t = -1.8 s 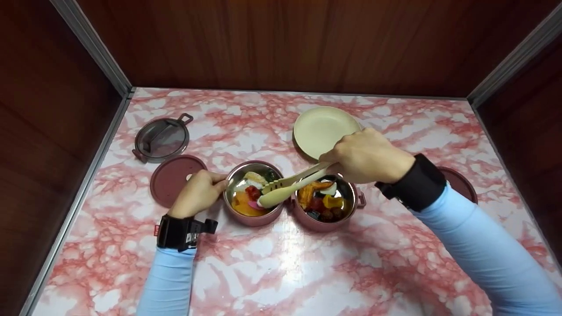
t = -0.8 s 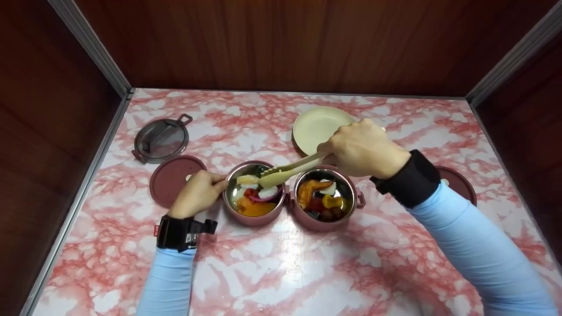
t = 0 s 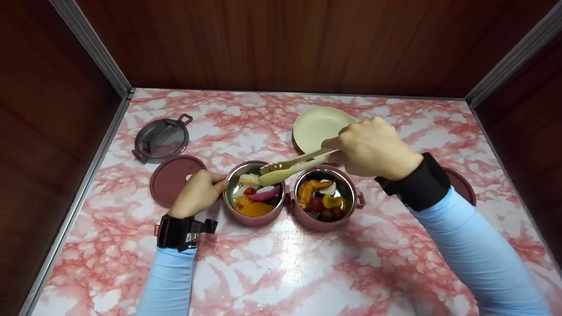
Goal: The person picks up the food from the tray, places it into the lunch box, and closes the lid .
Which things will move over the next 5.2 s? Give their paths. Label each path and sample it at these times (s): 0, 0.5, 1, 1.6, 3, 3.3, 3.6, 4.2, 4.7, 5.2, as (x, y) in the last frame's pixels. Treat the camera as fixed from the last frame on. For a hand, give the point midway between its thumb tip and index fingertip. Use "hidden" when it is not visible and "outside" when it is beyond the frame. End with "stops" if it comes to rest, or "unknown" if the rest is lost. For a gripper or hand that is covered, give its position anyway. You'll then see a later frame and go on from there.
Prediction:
pale yellow tongs: (307, 161) (341, 128) (357, 138) (355, 136) (382, 136) stops
maroon round lid with white valve: (458, 186) (458, 186) (458, 186) (458, 186) (458, 186) (458, 186) (458, 186) (458, 196) (459, 174) (398, 158)
right hand: (334, 154) (360, 125) (375, 143) (368, 138) (369, 170) (422, 176) (472, 186) (474, 192) (473, 177) (412, 153)

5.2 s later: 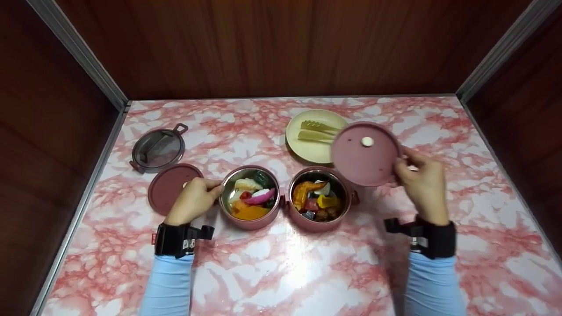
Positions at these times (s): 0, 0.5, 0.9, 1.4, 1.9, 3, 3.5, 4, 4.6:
maroon round lid with white valve: (366, 154) (307, 171) (281, 185) (252, 191) stops
right hand: (401, 150) (341, 158) (312, 168) (280, 168) (280, 167) (281, 193) (281, 189) (275, 188) (277, 193)

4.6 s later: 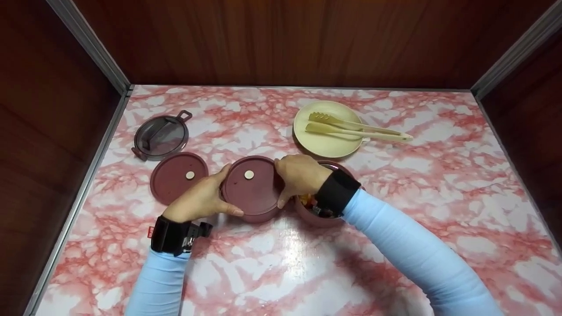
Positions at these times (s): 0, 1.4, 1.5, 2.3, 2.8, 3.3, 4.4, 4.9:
left hand: (242, 183) (236, 187) (234, 186) (232, 188) (238, 186) (237, 185) (238, 190) (226, 176)
right hand: (283, 186) (284, 180) (284, 180) (284, 181) (281, 169) (281, 164) (278, 172) (290, 154)

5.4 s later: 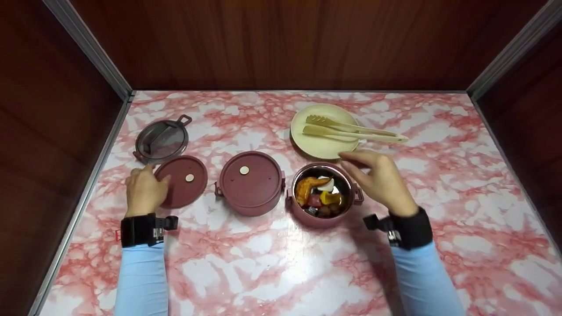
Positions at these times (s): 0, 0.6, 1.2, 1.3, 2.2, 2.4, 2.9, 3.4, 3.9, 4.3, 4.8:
maroon round lid with white valve: (180, 181) (183, 181) (190, 146) (212, 144) (329, 170) (327, 170) (324, 186) stops
left hand: (167, 167) (162, 179) (167, 153) (187, 149) (301, 167) (300, 169) (300, 181) (303, 186) (305, 188) (300, 183) (316, 184)
right hand: (344, 158) (382, 167) (378, 161) (373, 161) (361, 159) (359, 160) (353, 173) (353, 176) (353, 175) (351, 177) (360, 165)

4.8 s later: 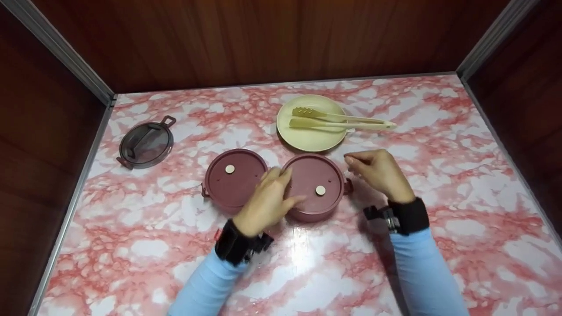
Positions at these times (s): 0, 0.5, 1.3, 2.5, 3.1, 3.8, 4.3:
left hand: (302, 179) (309, 185) (301, 180) (304, 181) (304, 181) (294, 191) (293, 189)
right hand: (347, 156) (327, 159) (328, 176) (327, 178) (326, 174) (341, 174) (345, 191)

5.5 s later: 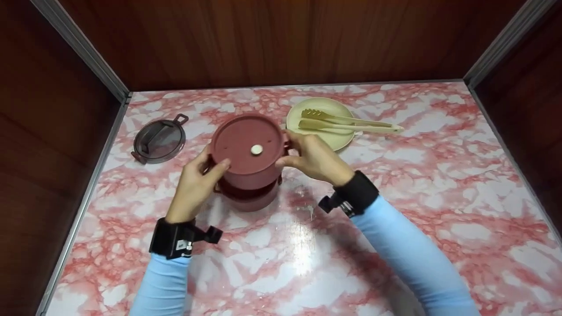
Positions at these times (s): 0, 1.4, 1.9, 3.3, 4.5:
maroon round lid with white valve: (248, 144) (243, 161) (243, 161) (242, 161) (267, 164)
pink steel-lined lunch box bowl: (249, 202) (249, 202) (249, 202) (249, 202) (268, 206)
pink steel-lined lunch box bowl: (249, 173) (246, 188) (246, 188) (245, 189) (267, 192)
left hand: (230, 147) (225, 162) (226, 162) (225, 162) (239, 166)
right hand: (279, 151) (272, 159) (275, 159) (275, 149) (305, 162)

